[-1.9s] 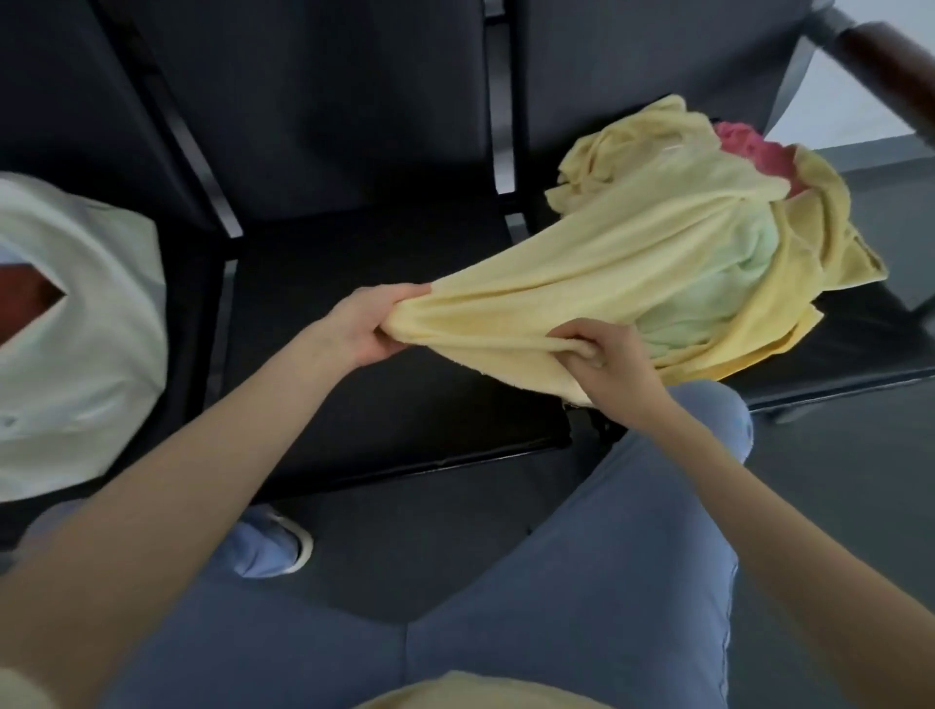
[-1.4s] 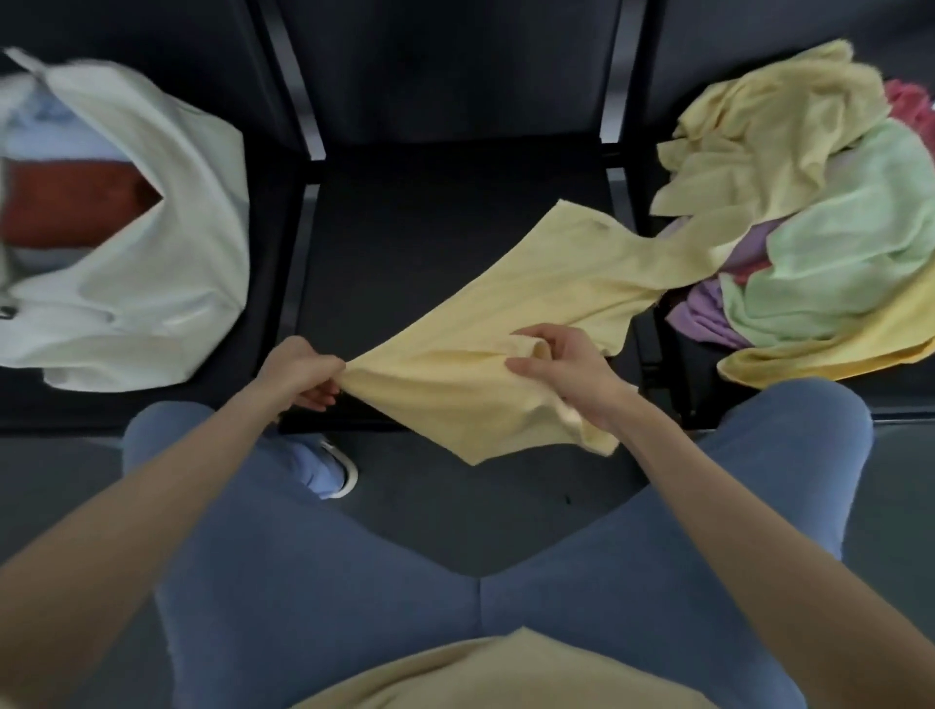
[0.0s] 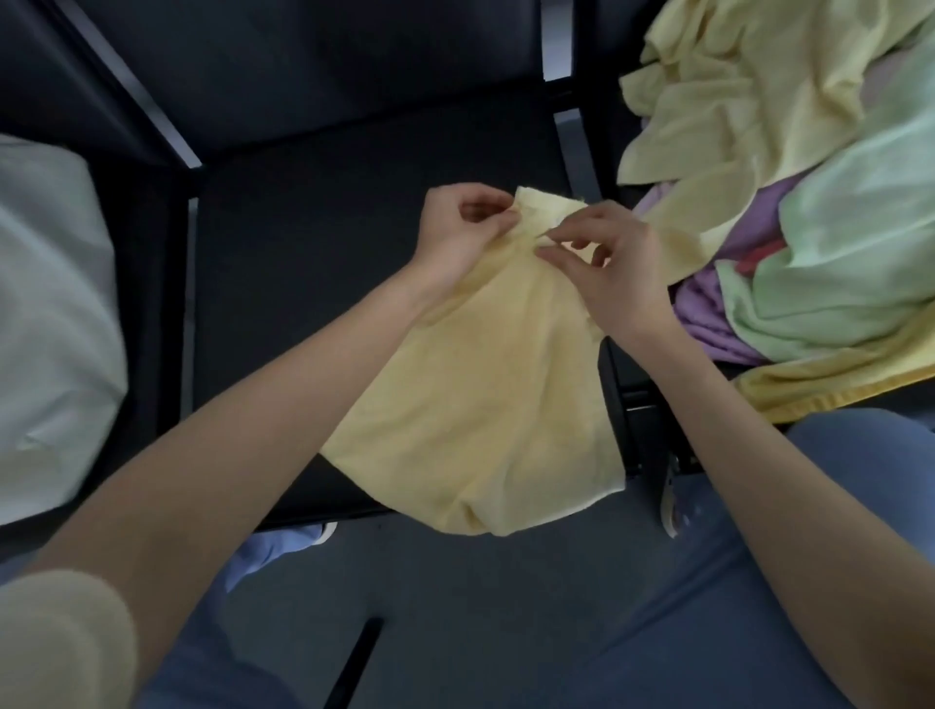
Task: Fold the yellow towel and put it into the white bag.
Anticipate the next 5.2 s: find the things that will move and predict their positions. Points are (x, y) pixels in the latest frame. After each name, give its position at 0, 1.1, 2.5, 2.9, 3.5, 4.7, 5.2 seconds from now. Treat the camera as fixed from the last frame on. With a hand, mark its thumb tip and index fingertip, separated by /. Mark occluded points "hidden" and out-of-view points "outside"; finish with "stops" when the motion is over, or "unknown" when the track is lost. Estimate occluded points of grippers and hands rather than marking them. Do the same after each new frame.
pale yellow towel: (489, 380) (494, 405) (386, 484) (196, 262) (352, 325) (350, 352) (347, 358)
left hand: (516, 219)/(514, 203) (334, 383)/(334, 383) outside outside (162, 454)/(196, 447) (473, 449)/(466, 449) (453, 490)/(434, 496)
right hand: (539, 248)/(541, 238) (589, 254)/(600, 243) outside outside (546, 392)/(551, 383) (534, 270)/(559, 271) (527, 217)/(549, 213)

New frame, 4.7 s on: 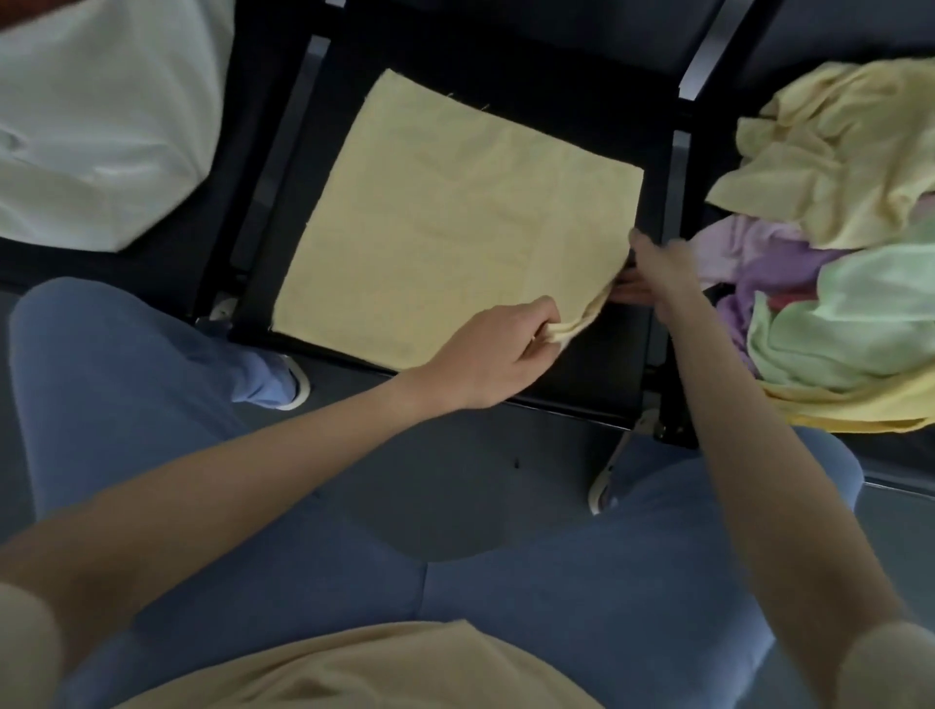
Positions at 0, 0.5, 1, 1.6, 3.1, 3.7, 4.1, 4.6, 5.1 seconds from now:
pale yellow towel: (456, 231) (452, 236) (440, 250) (371, 258) (422, 264) (433, 247) (442, 256) (447, 303) (451, 276)
left hand: (557, 340)/(547, 340) (530, 365)/(519, 361) (476, 356)/(461, 352) (324, 345)/(330, 345) (355, 243)/(383, 254) (381, 323)/(392, 296) (372, 319)/(378, 313) (394, 257)/(397, 236) (412, 271)/(370, 255)
right hand: (627, 235)/(637, 248) (637, 190)/(659, 194) (607, 105)/(628, 108) (409, 101)/(427, 112) (523, 291)/(515, 285) (481, 347)/(483, 279) (491, 335)/(488, 309) (528, 277)/(531, 281) (505, 264)/(543, 244)

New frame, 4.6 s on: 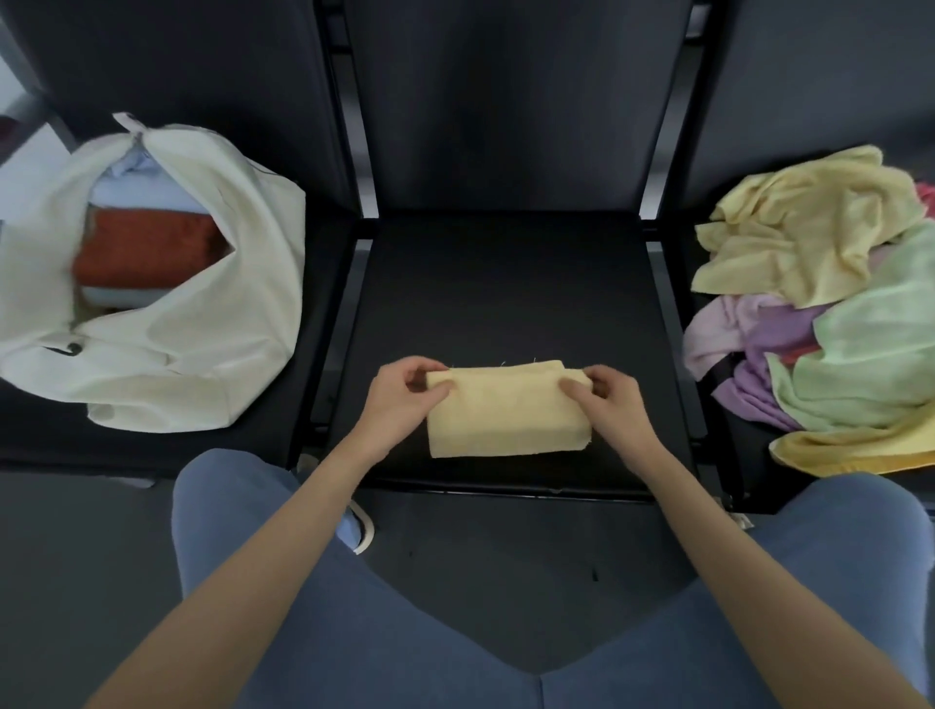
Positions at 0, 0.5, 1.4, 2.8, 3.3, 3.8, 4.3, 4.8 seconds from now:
pale yellow towel: (508, 409) (502, 397) (381, 400) (133, 314) (138, 323) (112, 325) stops
left hand: (450, 386)/(450, 369) (462, 395)/(424, 389) (336, 345)/(317, 339) (70, 400)/(83, 361) (27, 408)/(80, 371) (45, 396)/(91, 336) (235, 283)/(248, 219) (655, 292)/(688, 240)
right hand: (562, 380)/(565, 383) (538, 374)/(565, 352) (380, 405)/(371, 379) (164, 307)/(154, 308) (168, 334)/(158, 314) (146, 315)/(173, 315) (415, 262)/(411, 245) (805, 380)/(800, 353)

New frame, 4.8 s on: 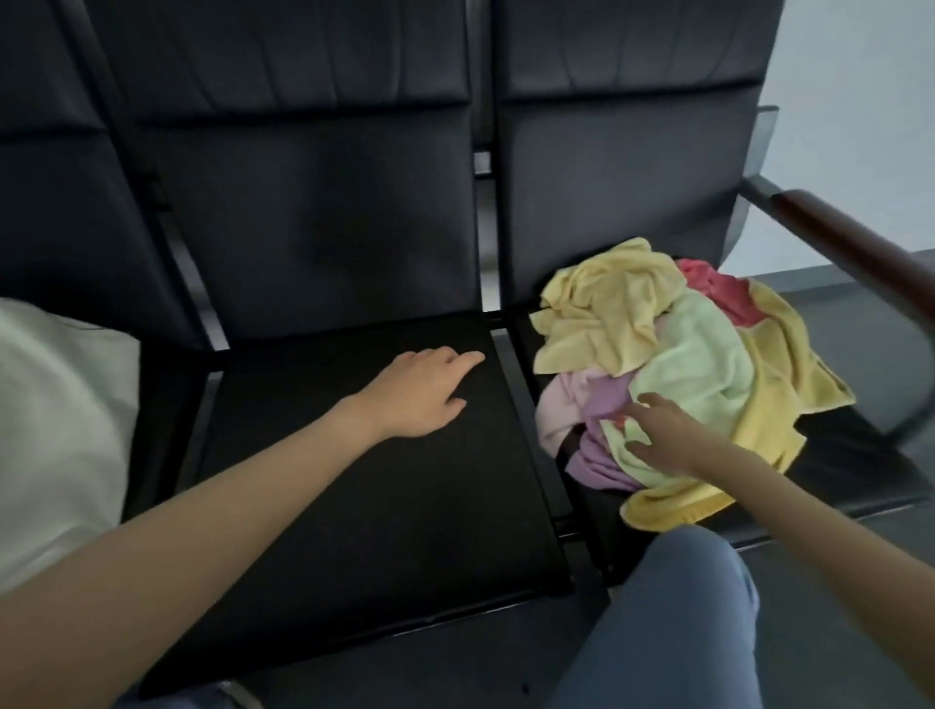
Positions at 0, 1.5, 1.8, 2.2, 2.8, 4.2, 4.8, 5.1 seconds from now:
pale yellow towel: (606, 307) (489, 406) (388, 443) (395, 509) (397, 526) (389, 531) (382, 528) (382, 528)
left hand: (468, 397)/(487, 345) (408, 370)/(427, 382) (196, 415)/(215, 415) (197, 544)/(209, 535) (221, 576)/(217, 564) (326, 599)/(293, 596) (193, 510)/(187, 527) (206, 462)/(199, 463)
right hand: (624, 445)/(618, 419) (535, 353)/(521, 357) (432, 424)/(440, 398) (396, 584)/(388, 580) (454, 462)/(449, 453) (485, 472)/(497, 467) (414, 524)/(406, 502) (400, 525)/(408, 525)

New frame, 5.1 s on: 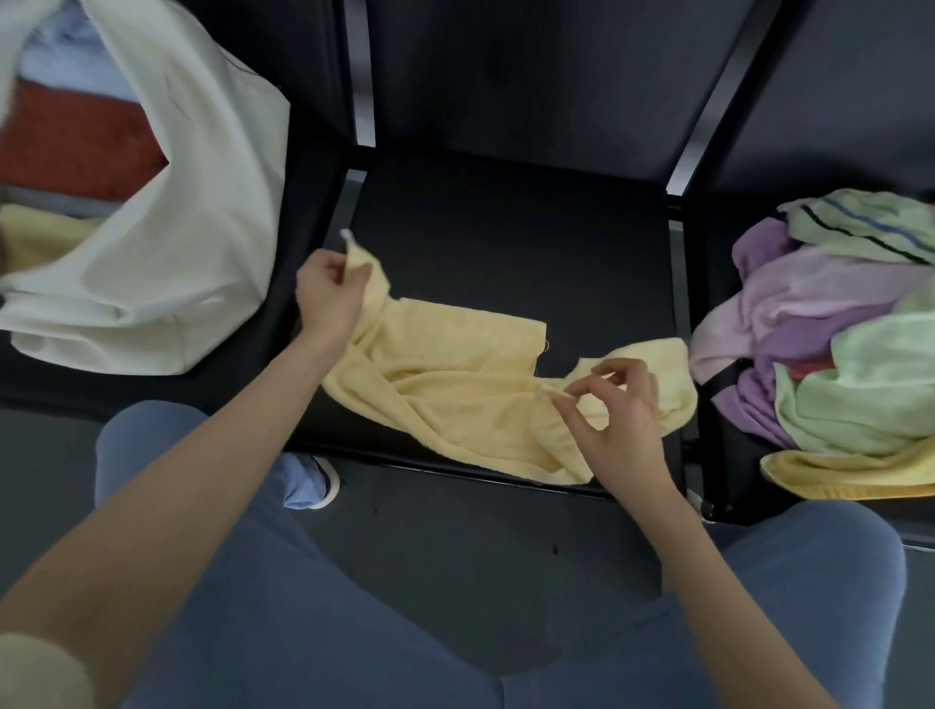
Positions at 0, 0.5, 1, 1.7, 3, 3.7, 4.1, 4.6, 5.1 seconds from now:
pale yellow towel: (482, 383) (513, 404) (519, 406) (520, 399) (606, 400) (602, 312) (555, 291) (623, 64) (524, 317)
left hand: (364, 265)/(356, 263) (505, 339)/(506, 328) (521, 358)/(528, 350) (400, 435)/(382, 423) (360, 339)/(363, 363) outside outside outside (331, 357)/(363, 359)
right hand: (556, 398)/(565, 401) (560, 372)/(557, 376) (544, 364)/(546, 337) (588, 331)/(595, 323) (802, 322)/(800, 307) outside outside outside (653, 425)/(664, 428)

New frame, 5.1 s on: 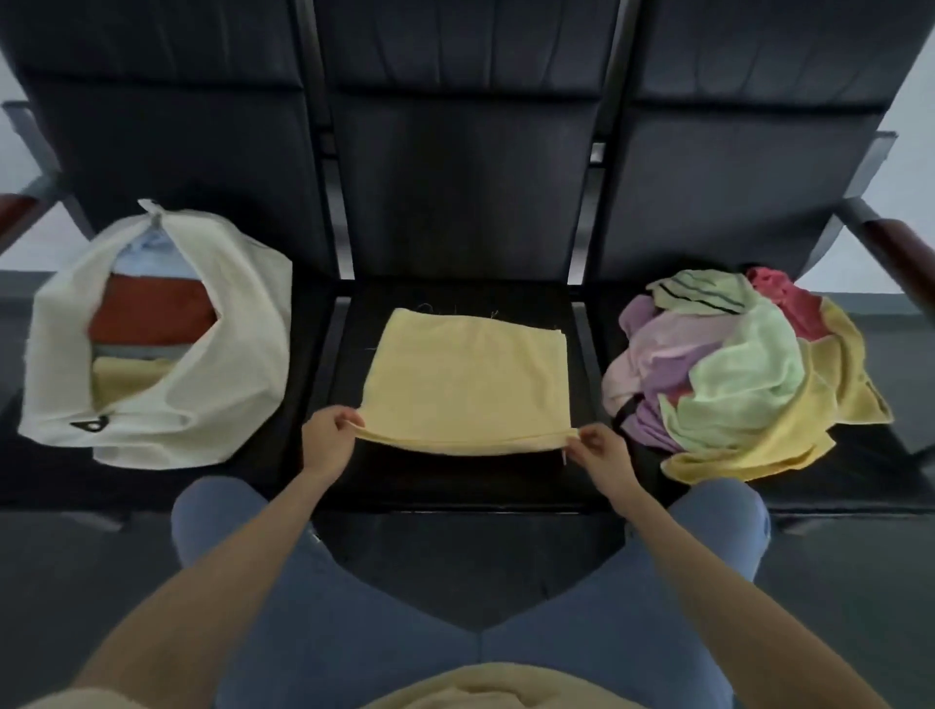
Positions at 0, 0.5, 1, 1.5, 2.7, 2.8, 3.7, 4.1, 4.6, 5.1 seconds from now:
pale yellow towel: (467, 383) (460, 405) (455, 396) (455, 404) (442, 419) (439, 419) (445, 423) (449, 421) (452, 414) (451, 412)
left hand: (339, 429)/(361, 427) (441, 495)/(452, 474) (554, 474)/(552, 470) (548, 474)/(550, 473) (391, 490)/(389, 486) (382, 496)/(384, 493) (400, 482)/(388, 497) (406, 456)/(411, 456) (412, 427)/(403, 419) (412, 474)/(421, 445)
right hand: (570, 445)/(575, 445) (566, 487)/(570, 480) (568, 410)/(567, 409) (556, 353)/(564, 358) (420, 325)/(424, 329) (411, 326)/(417, 332) (488, 480)/(498, 487) (506, 459)/(500, 460) (490, 434)/(506, 425) (504, 475)/(486, 453)

